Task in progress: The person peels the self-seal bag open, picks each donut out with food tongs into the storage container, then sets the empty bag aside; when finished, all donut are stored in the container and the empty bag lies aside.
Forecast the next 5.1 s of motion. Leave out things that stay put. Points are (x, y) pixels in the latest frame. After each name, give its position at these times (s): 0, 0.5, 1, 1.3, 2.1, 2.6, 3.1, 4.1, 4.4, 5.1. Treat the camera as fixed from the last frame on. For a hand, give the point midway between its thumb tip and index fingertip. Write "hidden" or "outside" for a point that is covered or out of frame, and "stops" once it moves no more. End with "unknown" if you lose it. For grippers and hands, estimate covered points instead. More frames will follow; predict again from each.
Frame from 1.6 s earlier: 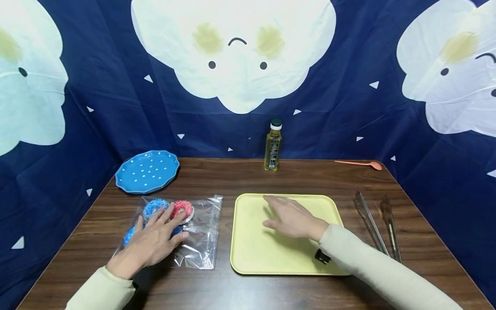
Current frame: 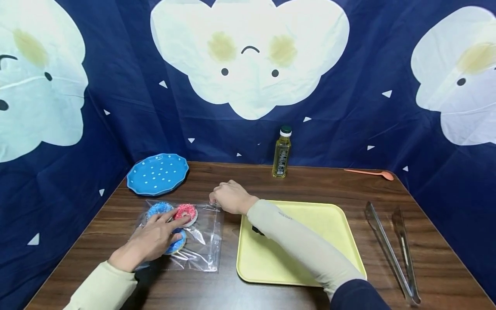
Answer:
clear plastic self-seal bag: (180, 236) (179, 235) (180, 235) (180, 234) (180, 234) (179, 234) (181, 233) (182, 234) (185, 234) (191, 235)
right hand: (209, 204) (220, 205) (209, 214) (219, 211) (214, 226) (204, 242) (214, 242) (211, 268) (212, 277) (223, 282)

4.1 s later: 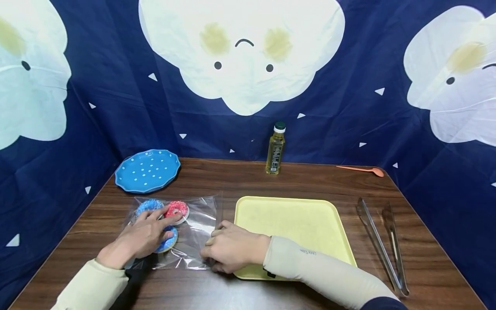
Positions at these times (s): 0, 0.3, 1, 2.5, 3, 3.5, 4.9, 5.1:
clear plastic self-seal bag: (174, 232) (177, 232) (184, 234) (183, 235) (184, 236) (184, 234) stops
metal food tongs: (387, 244) (387, 244) (387, 244) hidden (386, 243) (374, 221) (275, 214) (265, 218)
left hand: (170, 226) (171, 225) (166, 230) (170, 231) (169, 236) (169, 223) (168, 219) (168, 219)
right hand: (204, 266) (205, 276) (217, 281) unknown

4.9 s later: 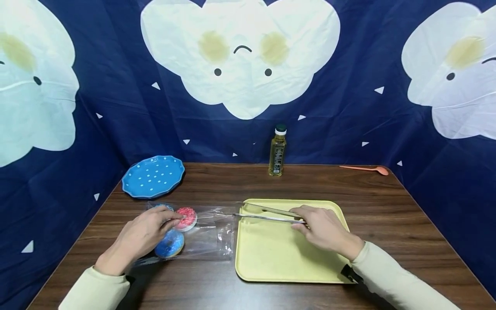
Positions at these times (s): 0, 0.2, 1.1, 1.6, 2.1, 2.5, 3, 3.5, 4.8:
metal food tongs: (277, 214) (267, 219) (215, 229) (209, 230) (231, 230) (226, 230) (262, 222) (290, 218) (298, 213)
blue frosted donut: (170, 244) (170, 244) (170, 244) (168, 244) (192, 241) (194, 241) (228, 224) (256, 216) (272, 210)
right hand: (284, 220) (272, 222) (226, 227) (224, 227) (243, 227) (236, 228) (272, 223) (299, 222) (307, 216)

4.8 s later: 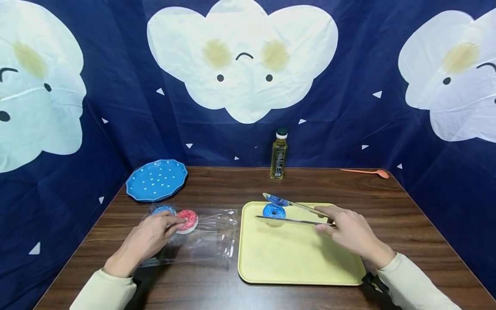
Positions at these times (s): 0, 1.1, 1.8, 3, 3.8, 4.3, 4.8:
metal food tongs: (299, 214) (238, 221) (228, 219) (255, 221) (305, 217) (327, 217) (338, 222)
pink frosted donut: (187, 221) (187, 221) (190, 221) (222, 221) (272, 210) (295, 208) (307, 213)
right hand: (309, 218) (244, 223) (236, 220) (262, 223) (318, 225) (339, 228) (350, 233)

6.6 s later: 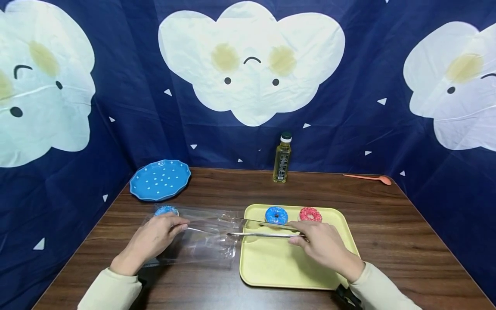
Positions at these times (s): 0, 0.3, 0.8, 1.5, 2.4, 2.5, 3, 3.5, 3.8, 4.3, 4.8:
metal food tongs: (273, 230) (259, 231) (248, 233) (208, 221) (204, 217) (204, 218) (235, 225) (234, 228) (239, 229) (265, 234) (285, 237)
blue frosted donut: (167, 214) (167, 214) (167, 214) (167, 214) (181, 220) (183, 221) (192, 225) (199, 229) (204, 231) (228, 233) (249, 235)
right hand: (281, 234) (263, 232) (257, 237) (219, 228) (213, 223) (214, 223) (245, 231) (243, 235) (248, 234) (275, 239) (299, 245)

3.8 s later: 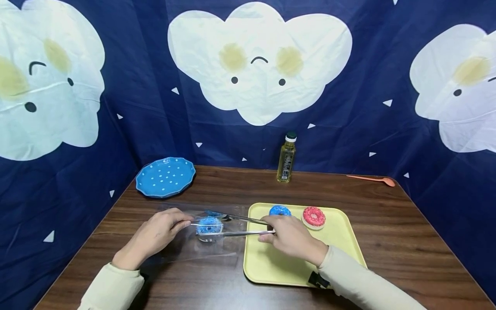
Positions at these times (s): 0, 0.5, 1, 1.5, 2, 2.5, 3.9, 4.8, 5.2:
metal food tongs: (243, 226) (270, 232) (289, 235) (308, 241) (323, 247) (322, 246) (243, 226) (205, 226) (224, 226)
blue frosted donut: (209, 228) (233, 231) (254, 233) (271, 241) (281, 249) stops
right hand: (253, 232) (280, 237) (304, 243) (323, 247) (338, 250) (337, 250) (255, 230) (217, 227) (242, 230)

